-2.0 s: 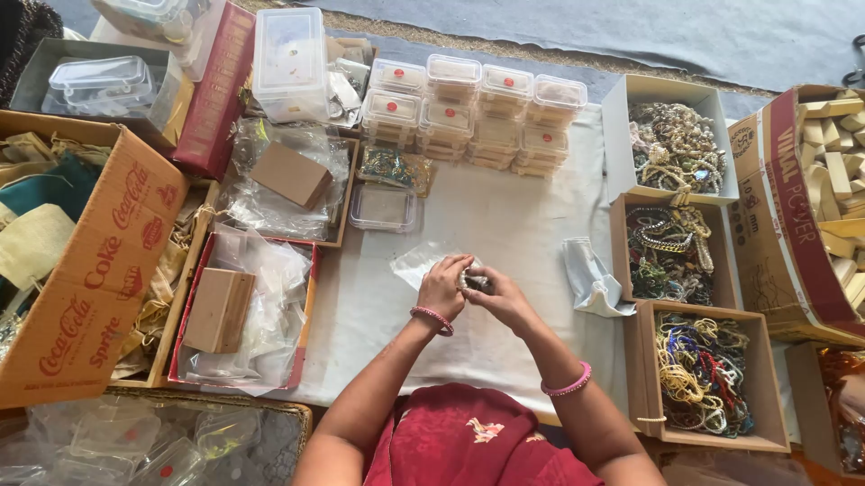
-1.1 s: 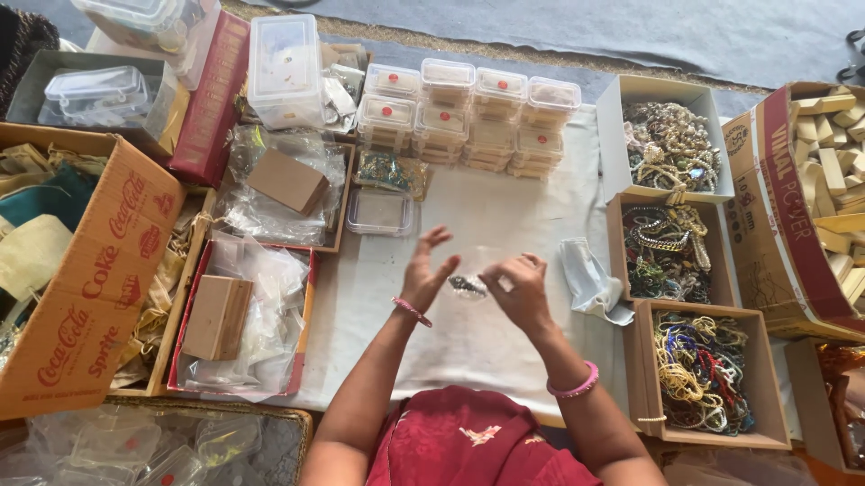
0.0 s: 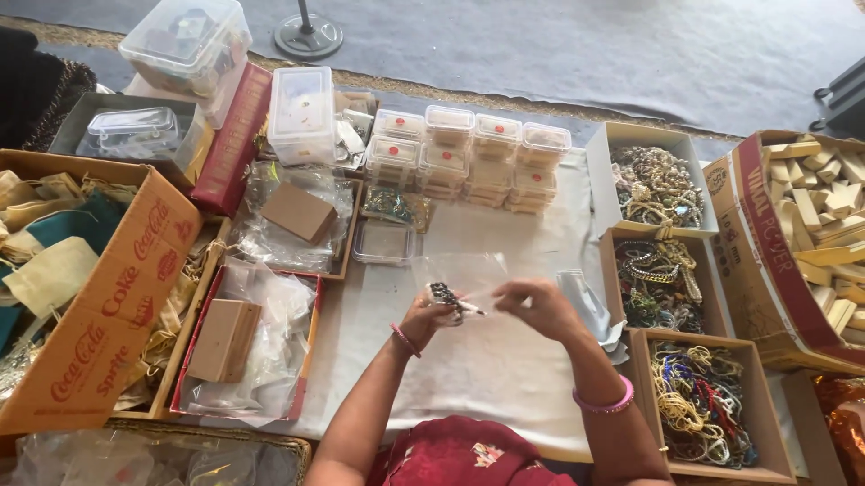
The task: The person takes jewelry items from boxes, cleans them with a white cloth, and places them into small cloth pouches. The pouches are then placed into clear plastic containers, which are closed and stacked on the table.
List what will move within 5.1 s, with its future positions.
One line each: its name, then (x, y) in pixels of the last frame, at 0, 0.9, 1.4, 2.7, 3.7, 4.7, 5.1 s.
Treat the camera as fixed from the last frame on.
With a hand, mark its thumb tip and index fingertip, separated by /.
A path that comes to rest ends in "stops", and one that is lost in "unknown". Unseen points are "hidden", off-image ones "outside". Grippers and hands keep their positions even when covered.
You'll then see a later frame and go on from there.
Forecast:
beaded jewelry in a clear plastic bag: (456, 297) (475, 311) (468, 314) (487, 304) (478, 323) (463, 346) (444, 346)
left hand: (450, 307)/(457, 294) (460, 321)/(467, 304) (459, 311)/(469, 300) (475, 312)/(483, 303) (481, 317)/(472, 301) (469, 332)/(466, 311) (442, 336)/(442, 318)
right hand: (499, 308)/(496, 296) (506, 314)/(501, 305) (502, 312)/(500, 305) (504, 294)/(493, 287) (496, 318)/(474, 306) (468, 332)/(463, 296) (449, 346)/(444, 315)

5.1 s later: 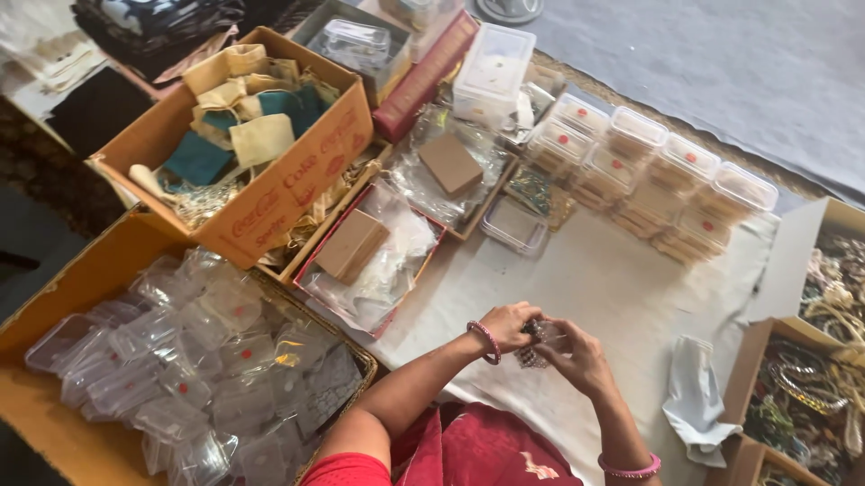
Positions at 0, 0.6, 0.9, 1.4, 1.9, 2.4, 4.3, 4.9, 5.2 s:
beaded jewelry in a clear plastic bag: (532, 346) (575, 348) (572, 351) (572, 348) (552, 344) (594, 358) (593, 356) (600, 364) (591, 362)
small cream cloth pouch: hidden hidden hidden (476, 227) (543, 311) (483, 194) hidden hidden hidden
beige drawstring cloth pouch: (262, 139) (262, 139) (262, 139) (262, 139) (262, 139) (262, 139) (267, 35) (555, 278) (552, 279)
left hand: (534, 336)/(542, 319) (395, 213)/(390, 209) (358, 209)/(335, 208) (470, 250)/(468, 248) (536, 329)/(554, 318) (464, 197)/(469, 184) (260, 41)/(256, 35) (552, 254)/(552, 238) (551, 318)/(552, 303)
right hand: (538, 347)/(547, 318) (585, 347)/(588, 342) (586, 351)/(587, 347) (584, 349)/(585, 345) (562, 350)/(569, 349) (606, 359)/(615, 357) (604, 353)/(611, 357) (615, 368)/(619, 366) (607, 365)/(611, 366)

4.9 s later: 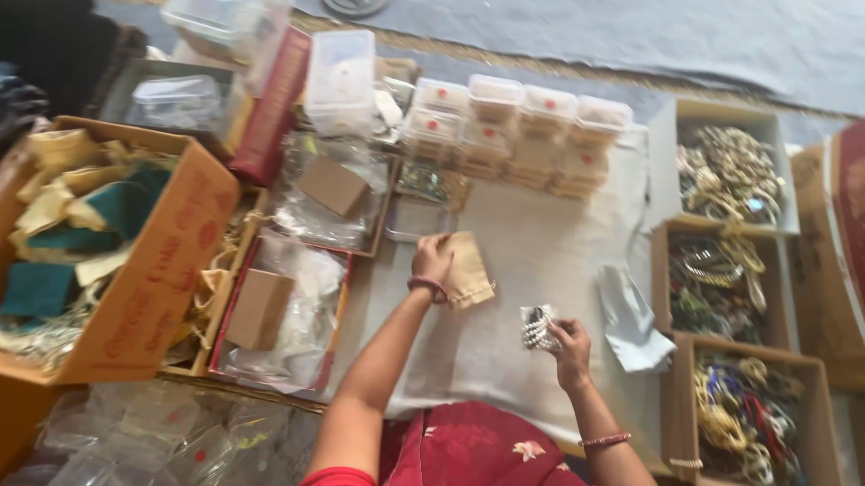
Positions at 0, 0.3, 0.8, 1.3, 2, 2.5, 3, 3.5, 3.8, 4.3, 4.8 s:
beaded jewelry in a clear plastic bag: (539, 328) (531, 330) (491, 320) (492, 320) (489, 311) (486, 312) (489, 306) (479, 309) (481, 302) (485, 308) (499, 307)
beige drawstring cloth pouch: (465, 269) (467, 267) (467, 271) (465, 272) (468, 268) (459, 276) (477, 262) (469, 268) (467, 271) (471, 268) (484, 264)
left hand: (453, 248)/(447, 232) (479, 306)/(474, 292) (480, 301)/(475, 297) (474, 302)/(483, 289) (476, 307)/(487, 287) (476, 314)/(484, 298) (472, 316)/(466, 294) (467, 305)/(468, 305) (465, 310)/(463, 306) (464, 302)/(463, 297) (482, 300)/(485, 280)
right hand: (553, 326)/(557, 322) (545, 327)/(549, 325) (500, 313)/(504, 311) (501, 307)/(499, 303) (498, 299)/(500, 300) (495, 308)/(501, 302) (493, 311)/(496, 300) (478, 313)/(489, 303) (473, 304)/(491, 292) (484, 309)/(494, 300) (498, 309)/(504, 297)

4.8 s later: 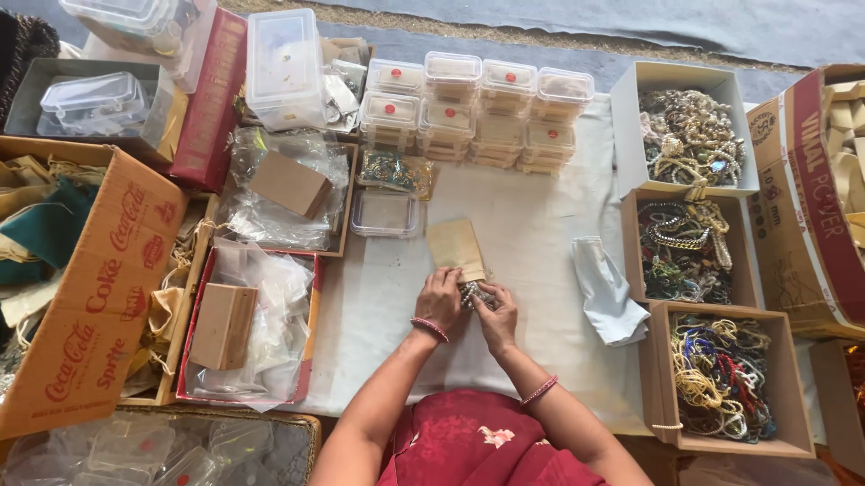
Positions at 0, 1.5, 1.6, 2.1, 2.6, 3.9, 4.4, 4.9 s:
beige drawstring cloth pouch: (456, 251) (465, 250) (465, 247) (454, 266) (455, 262) (474, 258) stops
left hand: (456, 288)/(458, 268) (458, 291)/(457, 284) (463, 290)/(463, 284) (455, 300)/(440, 291) (464, 308)/(455, 280) (456, 290)/(462, 288) (450, 290)/(458, 289) (449, 293)/(458, 290)
right hand: (474, 295)/(479, 282) (481, 284)/(486, 282) (480, 287)/(483, 284) (477, 325)/(466, 310) (478, 301)/(477, 287) (471, 288)/(470, 282) (468, 299)/(467, 287) (466, 293)/(466, 287)

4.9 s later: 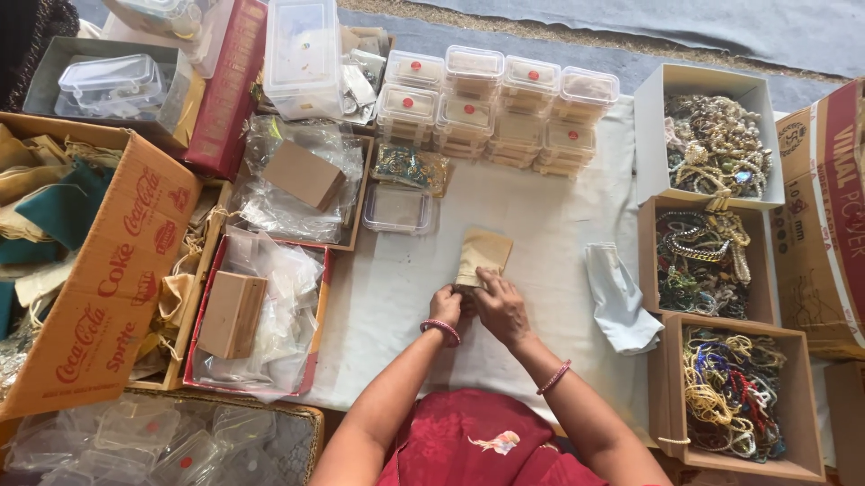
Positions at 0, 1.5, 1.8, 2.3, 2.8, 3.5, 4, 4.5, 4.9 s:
beige drawstring cloth pouch: (482, 261) (485, 271) (489, 279) (484, 274) (482, 279) (477, 291) (476, 275) (497, 284) (484, 270)
left hand: (460, 292)/(469, 289) (484, 305)/(486, 290) (474, 304)/(482, 293) (477, 293)/(479, 287) (472, 292)/(474, 285) (470, 291)/(471, 270) (461, 282)/(465, 271) (482, 275)/(488, 264) (477, 295)/(479, 279)
right hand: (478, 294)/(479, 288) (489, 307)/(492, 288) (498, 306)/(502, 285) (490, 298)/(494, 278) (498, 300)/(496, 281) (475, 310)/(475, 263) (492, 292)/(485, 263) (521, 279)/(506, 265) (500, 294)/(501, 285)

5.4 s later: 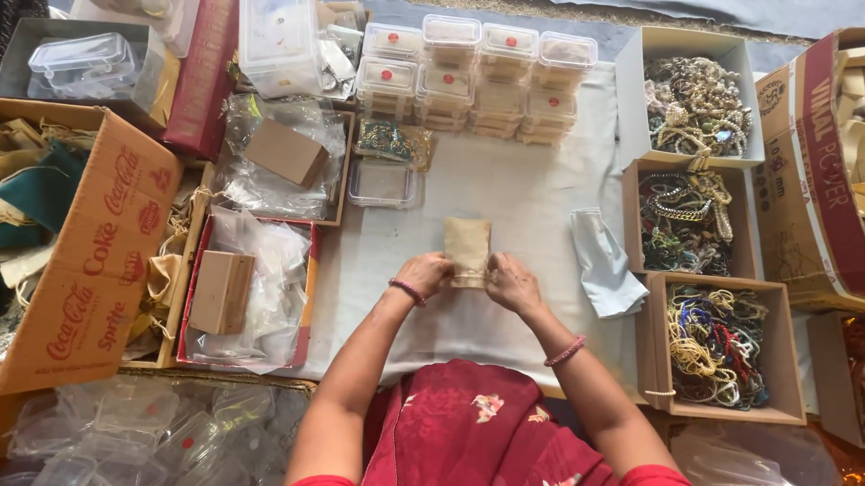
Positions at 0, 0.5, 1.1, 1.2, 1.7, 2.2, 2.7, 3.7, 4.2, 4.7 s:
beige drawstring cloth pouch: (468, 252) (469, 251) (468, 245) (467, 245) (465, 255) (463, 255) (462, 255) (435, 295) (472, 264) (450, 282)
small clear plastic container: hidden hidden hidden hidden hidden hidden hidden outside outside (244, 355)
left hand: (447, 275)/(453, 273) (456, 280)/(458, 275) (459, 285)/(461, 274) (460, 290)/(464, 273) (463, 278)/(462, 272) (458, 247)/(457, 245) (456, 253)/(449, 241) (392, 309)/(392, 299) (287, 452)/(262, 470) (256, 366)/(199, 313)
right hand: (487, 276)/(490, 269) (502, 282)/(496, 275) (479, 292)/(469, 278) (482, 288)/(469, 277) (475, 288)/(474, 271) (470, 244)/(467, 239) (469, 250)/(463, 233) (450, 276)/(449, 263) (470, 249)/(472, 245) (455, 268)/(448, 253)

